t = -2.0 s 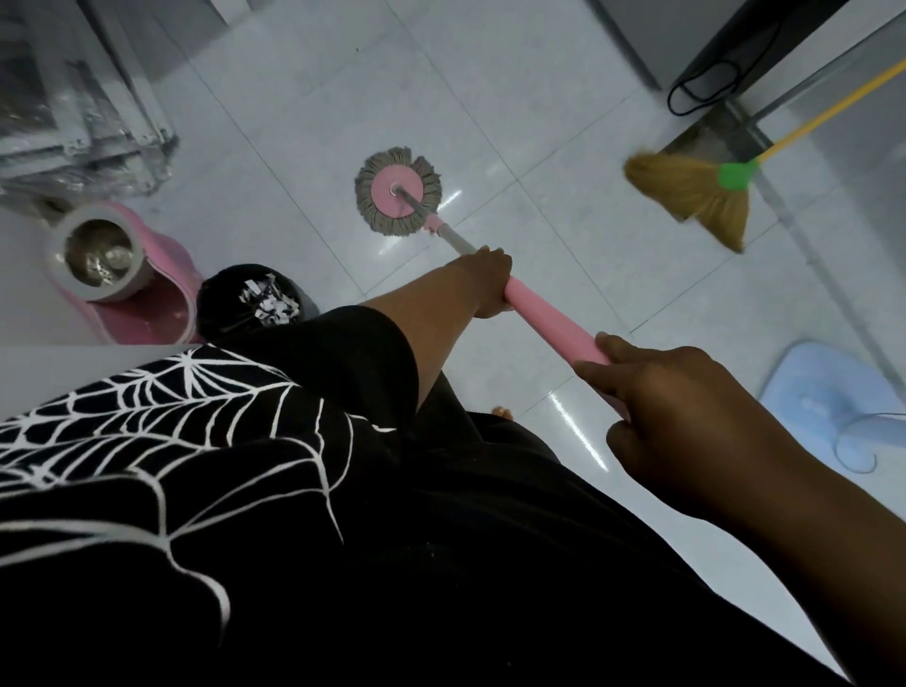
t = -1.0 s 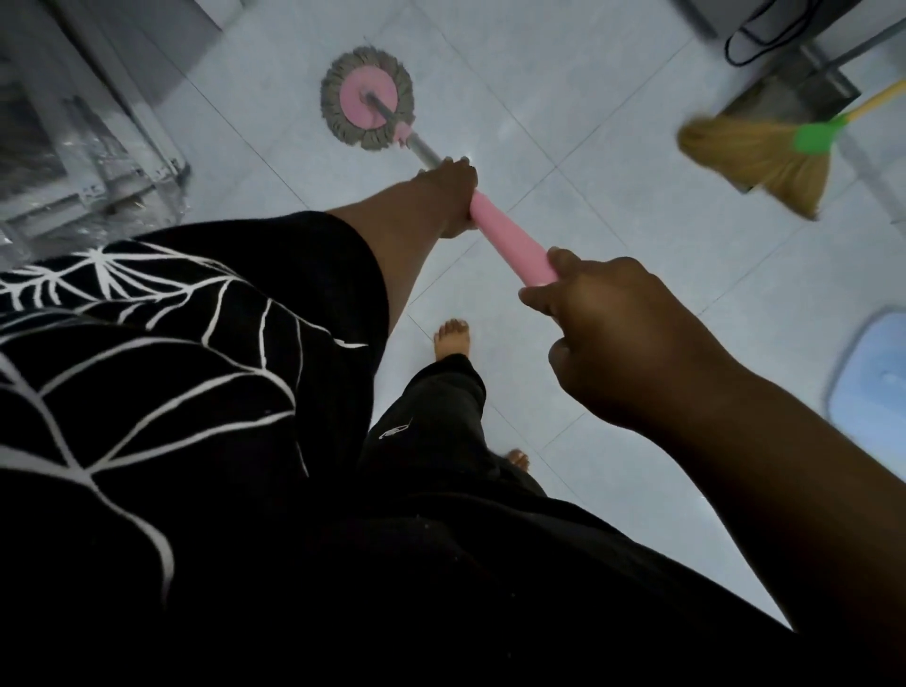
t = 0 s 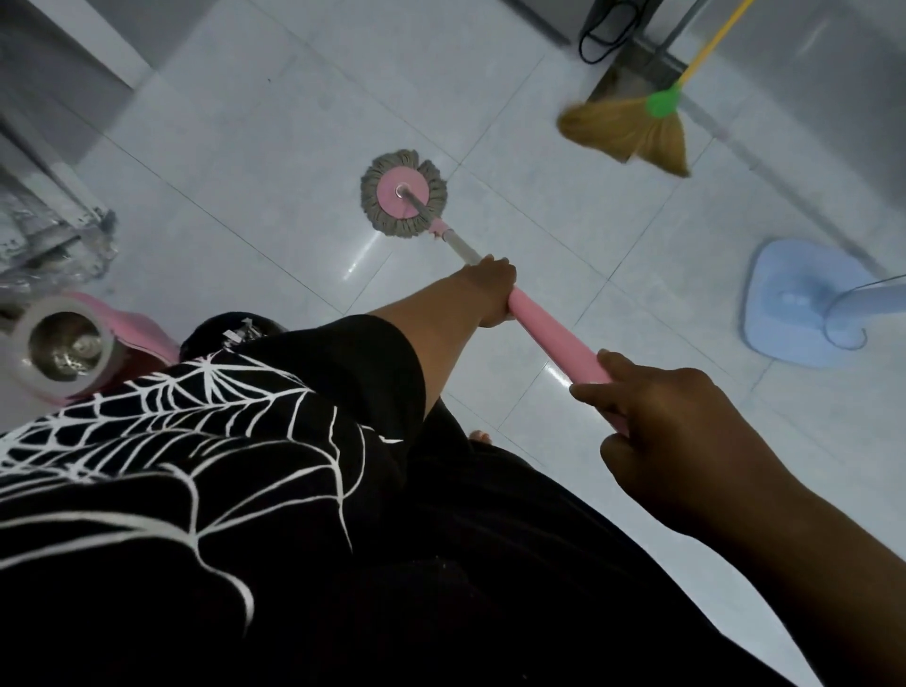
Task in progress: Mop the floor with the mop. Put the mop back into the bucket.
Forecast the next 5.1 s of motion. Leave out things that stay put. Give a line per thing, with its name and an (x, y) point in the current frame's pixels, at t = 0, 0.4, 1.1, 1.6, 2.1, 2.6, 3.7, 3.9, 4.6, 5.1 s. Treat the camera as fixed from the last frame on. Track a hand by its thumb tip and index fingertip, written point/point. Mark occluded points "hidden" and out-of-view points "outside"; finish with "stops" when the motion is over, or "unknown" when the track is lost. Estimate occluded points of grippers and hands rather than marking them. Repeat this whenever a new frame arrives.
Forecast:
pink spin mop: (457, 244) (398, 93) outside outside outside outside outside outside outside outside
left hand: (513, 308)/(505, 286) (467, 191)/(457, 168) (442, 41)/(435, 28) outside outside outside outside outside outside outside
right hand: (626, 445)/(575, 404) (546, 229)/(501, 199) outside outside outside outside outside outside outside outside

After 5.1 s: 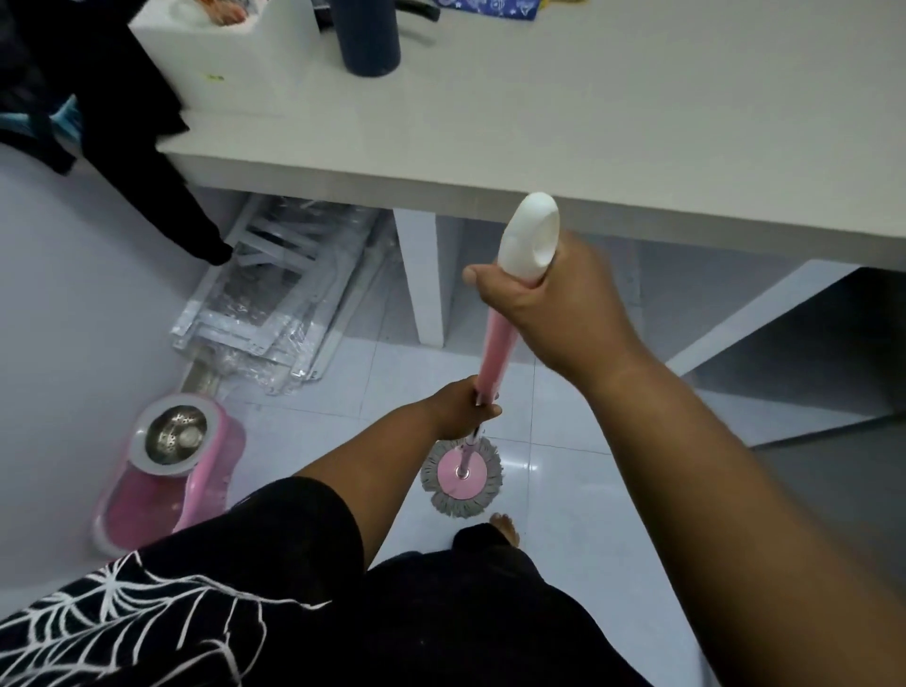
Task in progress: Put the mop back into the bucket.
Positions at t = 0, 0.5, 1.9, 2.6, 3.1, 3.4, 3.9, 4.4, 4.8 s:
pink spin mop: (487, 387) (500, 344) (65, 238) outside outside outside outside outside outside
left hand: (498, 407)/(487, 403) (501, 394)/(501, 388) (183, 304)/(167, 283) outside outside outside outside outside outside
right hand: (469, 267)/(500, 272) (479, 351)/(487, 336) (71, 261)/(64, 249) outside outside outside outside outside outside

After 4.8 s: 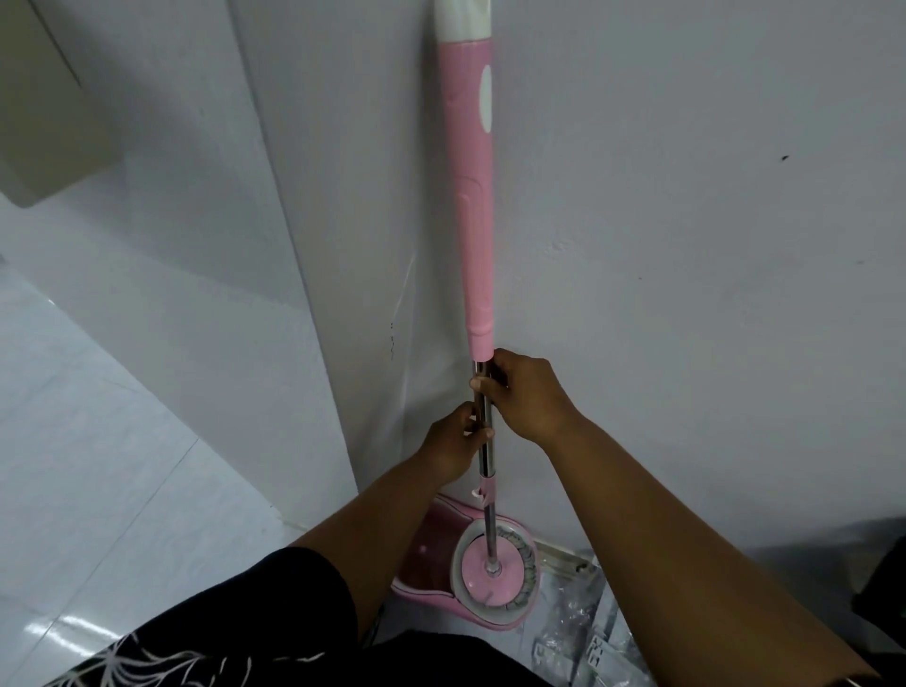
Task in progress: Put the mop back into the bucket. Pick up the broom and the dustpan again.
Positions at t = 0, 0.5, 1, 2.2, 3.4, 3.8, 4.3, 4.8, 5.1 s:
pink spin mop: (483, 351) (479, 366) (487, 388) stops
left hand: (491, 425)/(482, 413) (486, 422)/(479, 410) (465, 474)/(433, 424) unknown
right hand: (476, 377)/(482, 383) (477, 405)/(492, 379) (502, 452)/(508, 405) unknown

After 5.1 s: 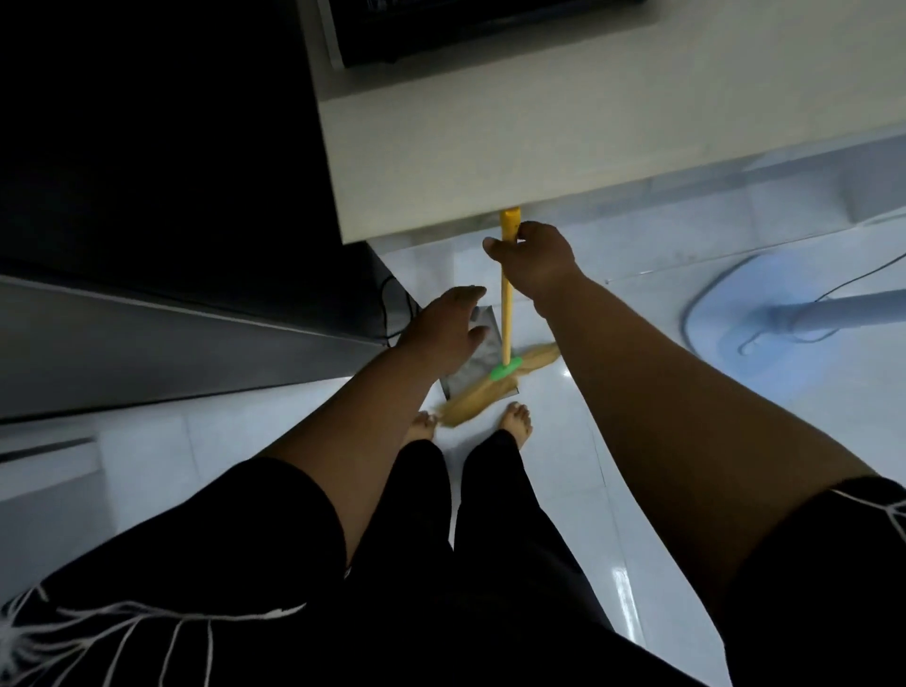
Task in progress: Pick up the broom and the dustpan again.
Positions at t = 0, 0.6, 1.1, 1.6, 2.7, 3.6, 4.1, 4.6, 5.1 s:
straw broom with yellow handle: (505, 367) (510, 374) (530, 388) (588, 419) (517, 668) outside outside outside outside
metal long-handled dustpan: (476, 361) (482, 365) (496, 365) (567, 376) (554, 642) outside outside outside outside
left hand: (487, 326)/(481, 288) (497, 327)/(494, 307) (596, 329)/(589, 310) (806, 412)/(775, 389) outside outside outside outside outside
right hand: (487, 239)/(498, 254) (533, 314)/(536, 308) (657, 326)/(666, 324) (884, 434)/(892, 454) outside outside outside outside outside

